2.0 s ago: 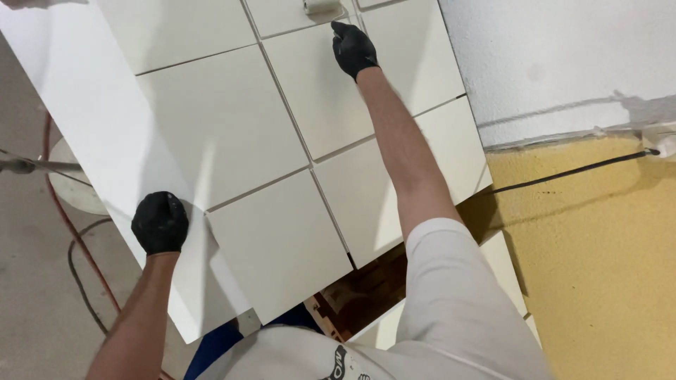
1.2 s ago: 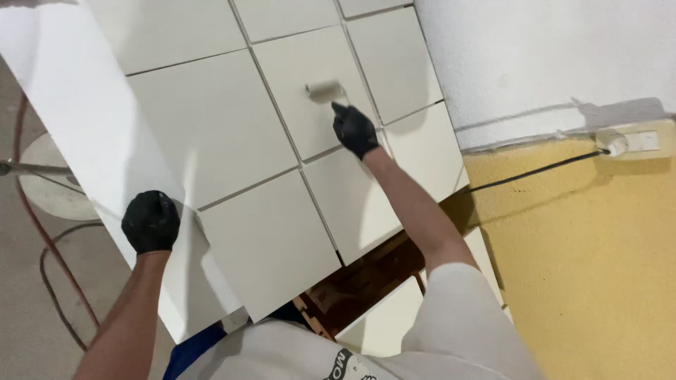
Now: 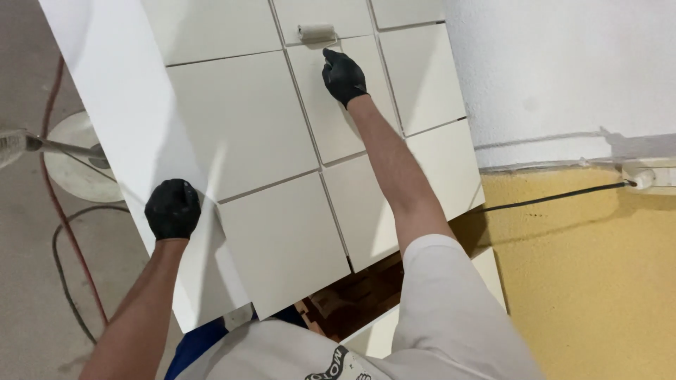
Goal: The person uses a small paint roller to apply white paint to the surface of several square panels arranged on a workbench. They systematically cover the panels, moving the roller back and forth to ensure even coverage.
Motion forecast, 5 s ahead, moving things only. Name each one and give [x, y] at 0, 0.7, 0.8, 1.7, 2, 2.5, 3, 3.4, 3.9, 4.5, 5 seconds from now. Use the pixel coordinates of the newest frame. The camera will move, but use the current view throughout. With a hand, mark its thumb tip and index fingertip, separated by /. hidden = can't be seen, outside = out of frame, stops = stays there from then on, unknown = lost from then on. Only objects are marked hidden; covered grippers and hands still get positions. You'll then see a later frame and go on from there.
small paint roller: [318, 35] [333, 116] [319, 78] [318, 89] [312, 68] [370, 332] outside outside outside outside [380, 369]
left hand: [181, 182]/[183, 196] [182, 182]/[185, 198] [182, 183]/[186, 199] [183, 183]/[185, 197] [186, 183]/[188, 197] [178, 173]/[180, 180] [203, 315]/[206, 327] outside outside outside outside
right hand: [327, 60]/[325, 48] [340, 142]/[339, 127] [328, 105]/[327, 92] [326, 111]/[326, 101] [318, 89]/[319, 82] outside/[380, 357] outside outside outside outside outside/[389, 378]

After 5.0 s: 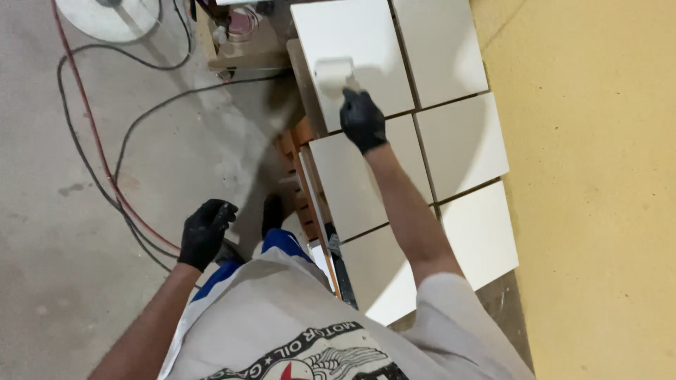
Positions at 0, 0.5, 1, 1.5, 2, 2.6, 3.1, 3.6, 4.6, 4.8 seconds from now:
small paint roller: [336, 73] [338, 93] [329, 65] [342, 106] [350, 56] [372, 134] [360, 24] [385, 120] [410, 117] [407, 107]
left hand: [229, 208]/[236, 211] [243, 209]/[245, 212] [241, 210]/[245, 213] [251, 217]/[254, 221] [254, 213]/[258, 218] [256, 214]/[258, 219] [251, 213]/[254, 217] [255, 215]/[258, 218] [239, 220]/[248, 222] [240, 217]/[249, 217]
right hand: [348, 106]/[346, 93] [350, 125]/[349, 111] [339, 94]/[339, 85] [354, 140]/[353, 124] [358, 86]/[356, 75] [387, 163]/[386, 148] [367, 54]/[365, 44] [398, 147]/[396, 135] [422, 145]/[420, 130] [417, 131]/[415, 120]

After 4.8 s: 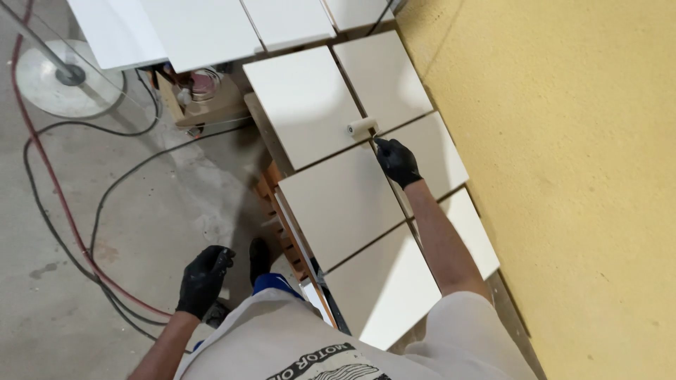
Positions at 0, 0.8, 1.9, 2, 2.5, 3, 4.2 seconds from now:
small paint roller: [364, 127] [380, 142] [340, 33] [340, 31] [351, 61] [381, 118] [389, 113]
left hand: [223, 256]/[232, 254] [192, 259]/[200, 258] [318, 6]/[321, 5] outside/[333, 7] [340, 33]/[345, 50] [373, 98]/[376, 109] [382, 92]/[385, 104]
right hand: [379, 147]/[374, 137] [396, 165]/[395, 154] [241, 221]/[245, 212] [230, 253]/[235, 245] [122, 328]/[141, 317] [136, 294]/[159, 286] [163, 269]/[181, 263]

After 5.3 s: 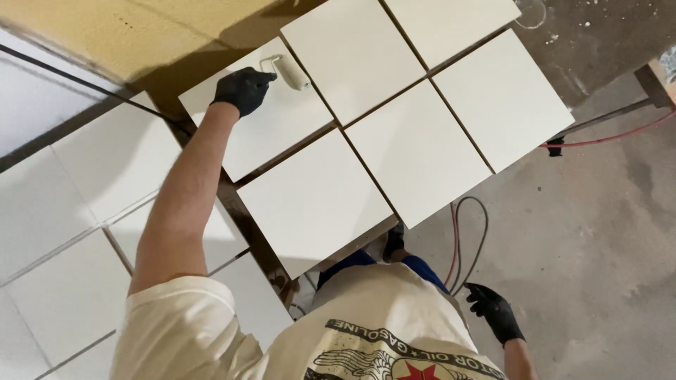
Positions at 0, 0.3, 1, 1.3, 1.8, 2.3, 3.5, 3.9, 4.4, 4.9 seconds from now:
small paint roller: [289, 72] [215, 124] [264, 69] [257, 76] [186, 114] [275, 39] [278, 64] [196, 133] [272, 132] [279, 130]
left hand: [262, 85]/[272, 80] [191, 145]/[201, 132] [238, 79]/[249, 76] [231, 88]/[242, 83] [150, 125]/[161, 116] [249, 49]/[258, 46] [262, 78]/[247, 74] [176, 153]/[172, 146] [250, 150]/[258, 141] [257, 149]/[266, 140]
right hand: [478, 296]/[465, 284] [473, 289]/[459, 275] [482, 293]/[470, 281] [481, 300]/[468, 285] [472, 276]/[458, 263] [482, 288]/[469, 276] [434, 249]/[424, 240] [421, 239]/[411, 231] [428, 245]/[421, 237] [432, 254]/[425, 244]

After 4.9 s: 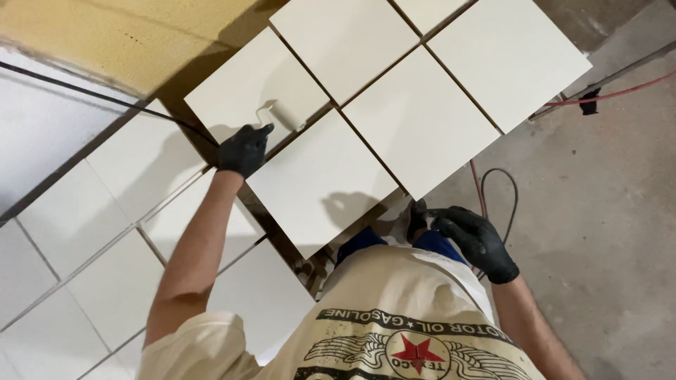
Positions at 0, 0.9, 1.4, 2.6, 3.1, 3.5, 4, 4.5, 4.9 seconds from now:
small paint roller: [284, 116] [339, 78] [369, 56] [351, 38] [287, 71] [357, 5] [293, 65] [299, 33] outside
left hand: [266, 137]/[273, 127] [319, 95]/[325, 89] [349, 74]/[355, 66] [335, 55]/[333, 51] [269, 89]/[273, 83] [334, 23]/[340, 17] [277, 79]/[273, 78] [289, 49]/[277, 49] [320, 9]/[325, 5]
right hand: [440, 219]/[434, 211] [477, 188]/[465, 188] [488, 181]/[477, 185] [489, 186]/[478, 183] [457, 201]/[441, 195] [484, 174]/[470, 170] [461, 189]/[448, 184] [472, 183]/[461, 179] [493, 176]/[475, 174]

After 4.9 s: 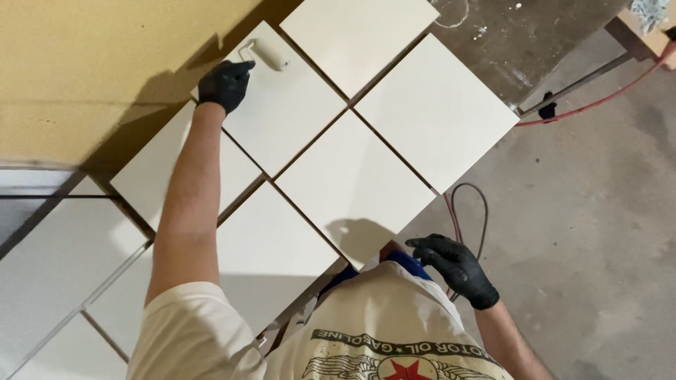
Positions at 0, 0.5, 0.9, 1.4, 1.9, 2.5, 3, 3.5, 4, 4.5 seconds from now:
small paint roller: [268, 55] [191, 115] [244, 44] [205, 89] [212, 180] [308, 158] [318, 142] [297, 205] [351, 131] [299, 206]
left hand: [246, 73]/[253, 66] [177, 129]/[169, 123] [231, 57]/[225, 53] [185, 105]/[187, 98] [180, 202]/[191, 200] [288, 179]/[295, 171] [298, 165]/[307, 155] [278, 225]/[285, 215] [333, 152]/[341, 142] [277, 232]/[285, 220]
right hand: [425, 249]/[410, 244] [389, 269]/[376, 263] [413, 248]/[403, 243] [405, 259]/[392, 254] [397, 308]/[392, 301] [438, 307]/[429, 302] [433, 308]/[428, 297] [420, 316]/[411, 315] [441, 311]/[432, 306] [424, 311]/[417, 309]

